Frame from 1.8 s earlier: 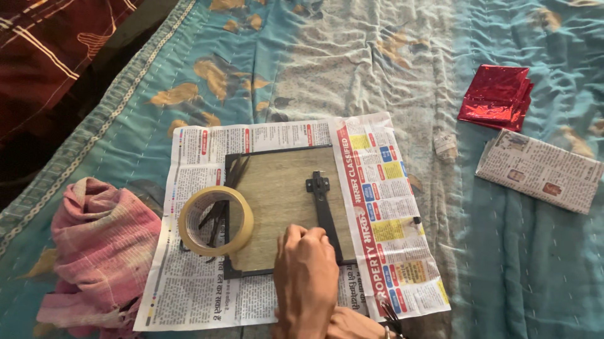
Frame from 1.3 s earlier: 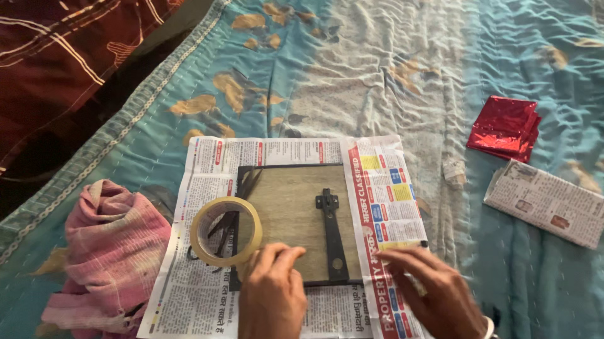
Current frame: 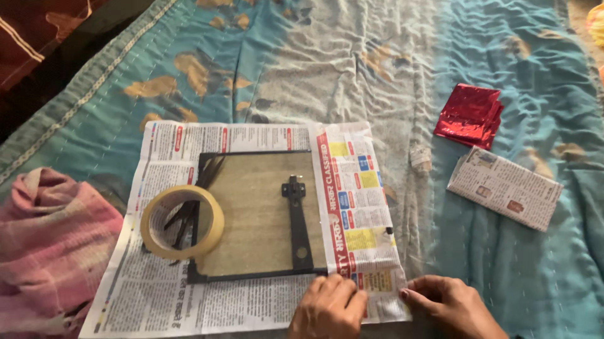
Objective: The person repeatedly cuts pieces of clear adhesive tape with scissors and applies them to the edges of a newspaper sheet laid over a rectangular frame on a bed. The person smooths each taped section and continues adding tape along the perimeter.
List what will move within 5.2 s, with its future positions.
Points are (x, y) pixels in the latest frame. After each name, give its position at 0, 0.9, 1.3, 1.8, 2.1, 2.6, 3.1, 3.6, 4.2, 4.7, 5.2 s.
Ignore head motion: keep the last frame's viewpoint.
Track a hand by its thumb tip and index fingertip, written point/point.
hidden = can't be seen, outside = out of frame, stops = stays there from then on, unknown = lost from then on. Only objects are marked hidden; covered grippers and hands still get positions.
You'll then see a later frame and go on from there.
roll of clear tape: (181, 222) (162, 216) (160, 200) (153, 171) (155, 192) (155, 192) (155, 192) (155, 192) (234, 196) (298, 247) (296, 246)
black metal scissors: (193, 200) (189, 193) (194, 179) (183, 152) (184, 180) stops
open newspaper sheet with red banner: (253, 226) (279, 230) (275, 225) (358, 228) (346, 220) (346, 219) (365, 217) (368, 219) (370, 215) (366, 212) (366, 212)
black-edged rectangular frame with stand: (259, 215) (259, 215) (260, 218) (343, 228) (324, 215) stops
left hand: (358, 303)/(357, 298) (208, 243)/(182, 224) (207, 218)/(177, 219) (197, 187)/(181, 191) (222, 234)/(186, 206) (247, 252)/(235, 234) (317, 249)/(312, 225) (311, 253)/(306, 230) (237, 229)/(228, 212) (297, 275)/(300, 250) (309, 258)/(298, 230)
right hand: (403, 292)/(407, 293) (396, 232)/(400, 232) (390, 220)/(389, 228) (466, 228)/(480, 209) (349, 272)/(350, 224) (314, 282)/(302, 238) (335, 253)/(325, 210) (288, 227)/(282, 177) (296, 223)/(297, 174) (305, 226)/(288, 192) (308, 235)/(287, 204)

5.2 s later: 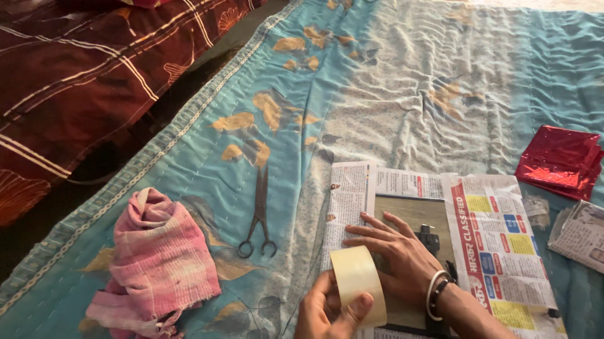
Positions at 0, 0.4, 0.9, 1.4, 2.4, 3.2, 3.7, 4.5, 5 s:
roll of clear tape: (357, 285) (353, 269) (353, 270) (356, 262) (359, 261) (348, 244) (358, 255) (360, 259) (364, 260)
left hand: (369, 299)/(355, 267) (355, 305)/(358, 272) (356, 282)/(354, 262) (358, 300)/(353, 268) (377, 295)/(353, 223) (371, 276)/(365, 245) (343, 274)/(349, 269) (346, 269)/(346, 275) (358, 260)/(354, 253)
right hand: (365, 273)/(344, 238) (364, 263)/(352, 218) (361, 265)/(348, 225) (365, 251)/(352, 221) (374, 245)/(362, 219) (374, 267)/(368, 248) (383, 268)/(377, 248) (383, 267)/(369, 256) (384, 268)/(370, 254)

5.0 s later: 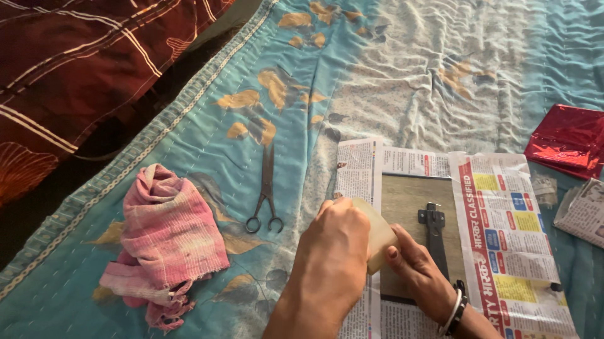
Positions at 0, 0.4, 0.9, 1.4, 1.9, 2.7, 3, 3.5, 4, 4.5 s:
left hand: (365, 235)/(362, 228) (360, 239)/(357, 228) (363, 254)/(362, 217) (345, 243)/(359, 201) (349, 242)/(360, 201) stops
right hand: (389, 246)/(374, 234) (389, 246)/(375, 231) (400, 250)/(380, 227) (383, 234)/(375, 228) (396, 228)/(381, 227) (386, 225)/(370, 230) (388, 229)/(373, 228) (385, 222)/(376, 233) (391, 228)/(380, 235) (388, 224)/(368, 230)

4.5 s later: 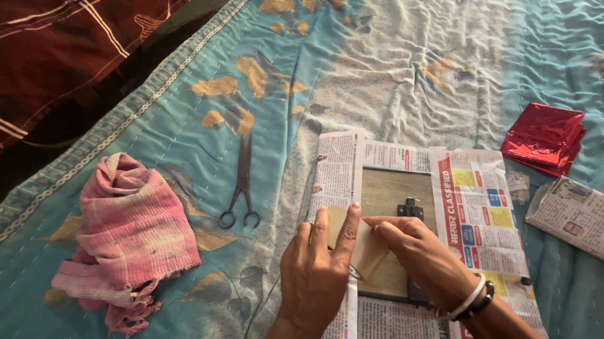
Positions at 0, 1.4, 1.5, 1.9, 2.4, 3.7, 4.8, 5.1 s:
roll of clear tape: (357, 243) (357, 242) (356, 243) (356, 242) (350, 243) (342, 240) (339, 230) (351, 245)
left hand: (339, 242)/(354, 204) (338, 241)/(355, 202) (338, 242)/(356, 203) (338, 240)/(353, 201) (327, 245)/(347, 200) (354, 244)/(360, 219) (367, 250)/(367, 219) (391, 210)/(403, 170)
right hand: (379, 225)/(358, 230) (374, 225)/(357, 236) (373, 223)/(355, 234) (375, 224)/(359, 230) (367, 250)/(352, 232) (362, 253)/(352, 234) (359, 250)/(352, 220) (368, 245)/(361, 215)

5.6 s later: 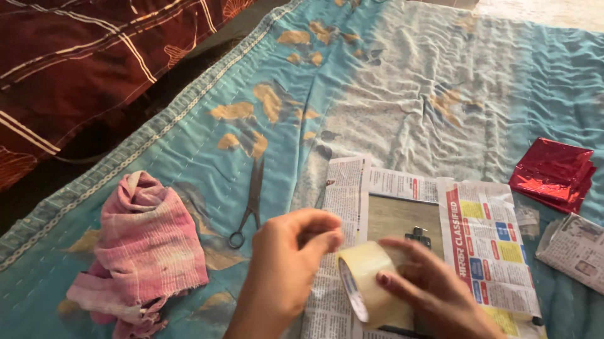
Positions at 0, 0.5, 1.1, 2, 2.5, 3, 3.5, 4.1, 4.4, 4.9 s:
roll of clear tape: (372, 284) (464, 226) (463, 235) stops
open newspaper sheet with red banner: (423, 259) (423, 259) (416, 252) (413, 250) (411, 250) (416, 253) (426, 254) (408, 243) stops
left hand: (336, 236)/(338, 224) (313, 245)/(315, 240) (354, 254)/(356, 249) (359, 268)/(355, 273) (356, 268)/(354, 272) (354, 269)/(354, 271) (374, 288)/(376, 290) (353, 275)/(355, 276) (352, 268)/(352, 271) (335, 259)/(321, 267)
right hand: (387, 272)/(385, 243) (446, 226)/(470, 197) (345, 317)/(374, 255) (351, 315)/(386, 243) (357, 330)/(374, 278) (360, 325)/(376, 276) (346, 273)/(311, 245) (350, 273)/(320, 245) (355, 270)/(327, 243) (360, 264)/(330, 238)

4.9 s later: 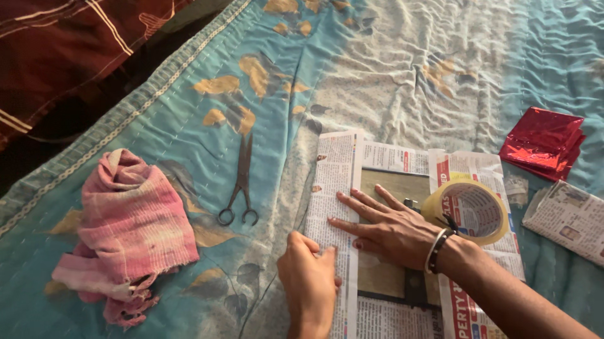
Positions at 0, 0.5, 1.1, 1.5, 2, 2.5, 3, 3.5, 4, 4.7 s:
roll of clear tape: (465, 212) (465, 212) (456, 196) (406, 260) (417, 268) (417, 258) (408, 259) (409, 273) (402, 266) (406, 266)
left hand: (334, 244)/(319, 252) (434, 325)/(410, 286) (348, 268)/(345, 248) (366, 255)/(348, 233) (428, 308)/(386, 232) (443, 304)/(436, 261) (424, 281)/(366, 220) (417, 300)/(415, 262) (422, 315)/(380, 235) (411, 313)/(367, 223)
right hand: (359, 248)/(328, 221) (377, 239)/(332, 213) (446, 227)/(459, 207) (424, 296)/(422, 267) (428, 314)/(421, 281) (438, 310)/(428, 277) (423, 312)/(418, 275) (444, 260)/(422, 257) (421, 294)/(402, 258) (432, 272)/(408, 257)

